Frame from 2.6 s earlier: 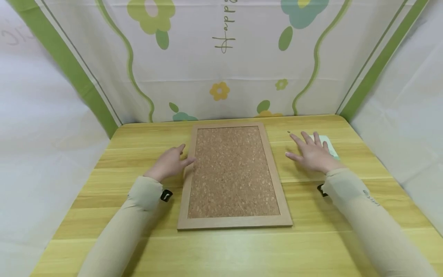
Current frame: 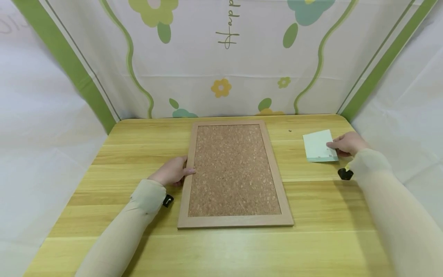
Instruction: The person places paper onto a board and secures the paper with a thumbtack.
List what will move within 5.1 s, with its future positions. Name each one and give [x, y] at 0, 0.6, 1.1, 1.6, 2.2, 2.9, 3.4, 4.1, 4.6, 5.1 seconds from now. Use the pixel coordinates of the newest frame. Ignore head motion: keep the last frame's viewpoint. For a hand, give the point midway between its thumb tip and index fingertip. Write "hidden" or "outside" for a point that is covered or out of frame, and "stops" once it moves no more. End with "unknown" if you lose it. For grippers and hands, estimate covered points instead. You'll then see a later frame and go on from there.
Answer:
pale green note paper: [320, 146] [311, 129] [288, 137] [271, 147] [252, 152] [233, 161] [233, 167] [237, 169] [238, 172] [238, 173]
left hand: [194, 169] [194, 169] [194, 169] [194, 169] [193, 165] [222, 167] [221, 172] [224, 168] [228, 170] unknown
right hand: [332, 148] [323, 128] [300, 137] [282, 146] [262, 151] [245, 162] [244, 168] [247, 170] [244, 168] [250, 167]

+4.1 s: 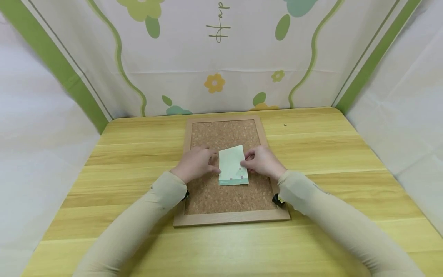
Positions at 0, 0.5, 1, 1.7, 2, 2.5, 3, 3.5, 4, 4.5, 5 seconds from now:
small metal thumbtack: [285, 125] [285, 125] [285, 125] [285, 125] [285, 125] [284, 124] [284, 124] [282, 121] [275, 120] [260, 135] [245, 156]
right hand: [242, 165] [240, 164] [246, 163] [294, 120] [290, 122] [288, 124] [287, 124] [286, 121] [277, 118] [262, 135] [247, 157]

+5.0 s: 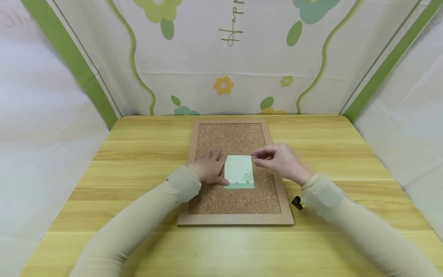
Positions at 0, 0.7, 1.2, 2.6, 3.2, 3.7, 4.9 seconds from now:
small metal thumbtack: [253, 158] [239, 170] [236, 172] [243, 165] [241, 161] [241, 169] [239, 168]
right hand: [253, 160] [239, 173] [236, 176] [244, 168] [243, 163] [243, 169] [241, 167]

